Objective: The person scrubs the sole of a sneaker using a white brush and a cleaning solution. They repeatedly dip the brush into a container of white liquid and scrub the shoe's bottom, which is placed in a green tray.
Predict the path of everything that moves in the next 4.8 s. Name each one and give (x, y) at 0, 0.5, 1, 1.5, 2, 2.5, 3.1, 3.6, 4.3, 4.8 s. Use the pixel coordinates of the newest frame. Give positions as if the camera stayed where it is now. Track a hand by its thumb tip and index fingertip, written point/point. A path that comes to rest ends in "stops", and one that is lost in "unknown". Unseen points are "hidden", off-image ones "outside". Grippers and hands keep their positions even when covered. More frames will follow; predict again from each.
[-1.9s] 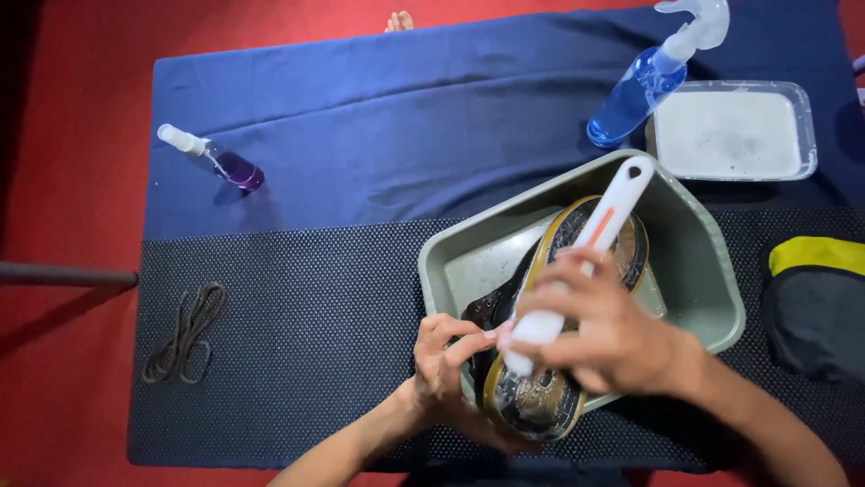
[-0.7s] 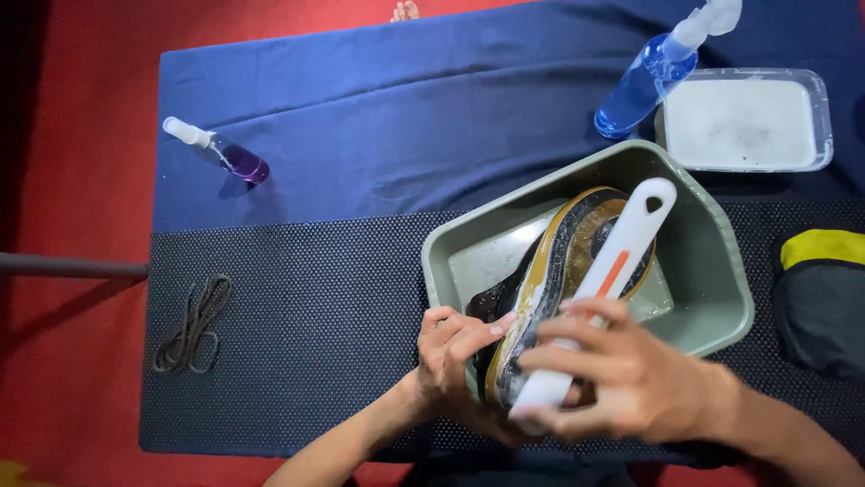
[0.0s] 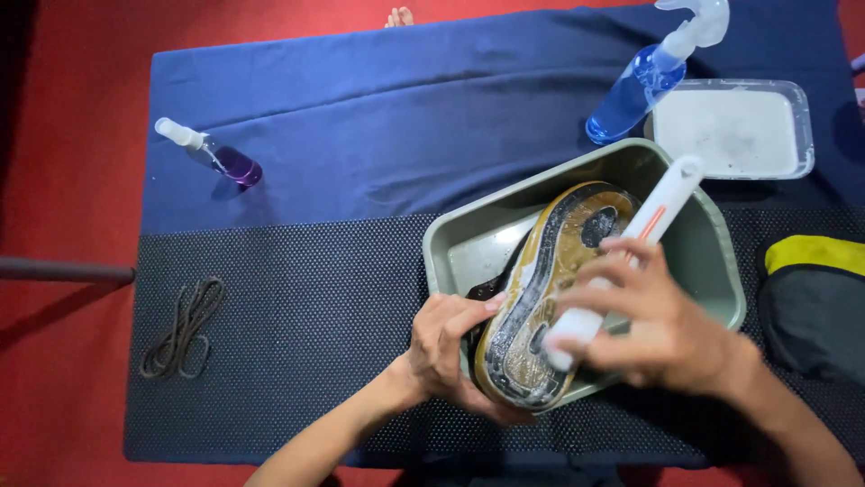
white brush with orange stripe: (626, 260) (634, 265) (627, 280) (625, 290) (618, 269) (632, 244) (620, 249) (617, 244) (581, 239) (580, 245)
right hand: (586, 365)/(565, 346) (602, 373)/(582, 362) (595, 385)/(571, 384) (581, 396)/(561, 400) (618, 387)/(587, 369) (616, 310)/(553, 311) (578, 313)/(541, 323) (572, 317)/(534, 318) (545, 319)/(502, 329) (534, 333)/(495, 332)

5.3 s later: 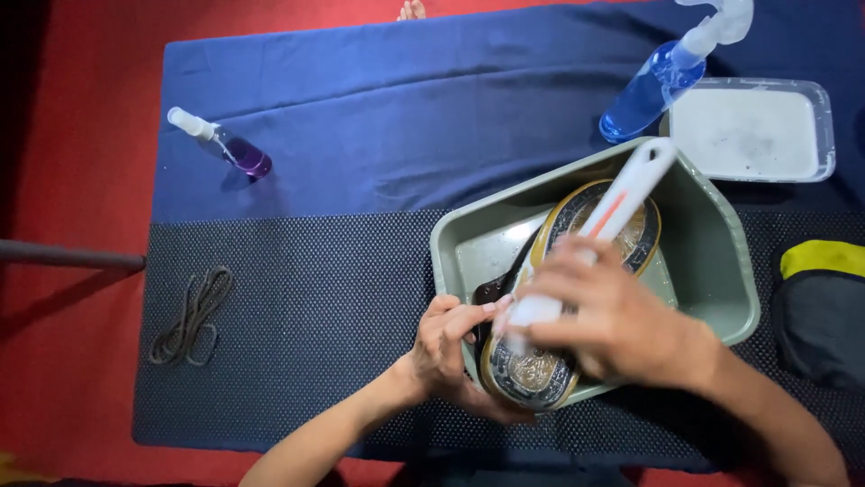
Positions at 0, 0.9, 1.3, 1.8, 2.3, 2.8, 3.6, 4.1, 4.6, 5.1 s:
white brush with orange stripe: (589, 243) (564, 277) (573, 244) (581, 248) (595, 277) (603, 309) (647, 293) (639, 274) (635, 256) (644, 228)
right hand: (545, 321)/(516, 333) (522, 381)/(481, 390) (525, 314)/(492, 327) (534, 332)/(500, 354) (548, 393)/(514, 392) (530, 428)/(531, 424) (585, 408)/(563, 411) (586, 384)/(570, 391) (590, 350)/(561, 353) (608, 315)/(557, 305)

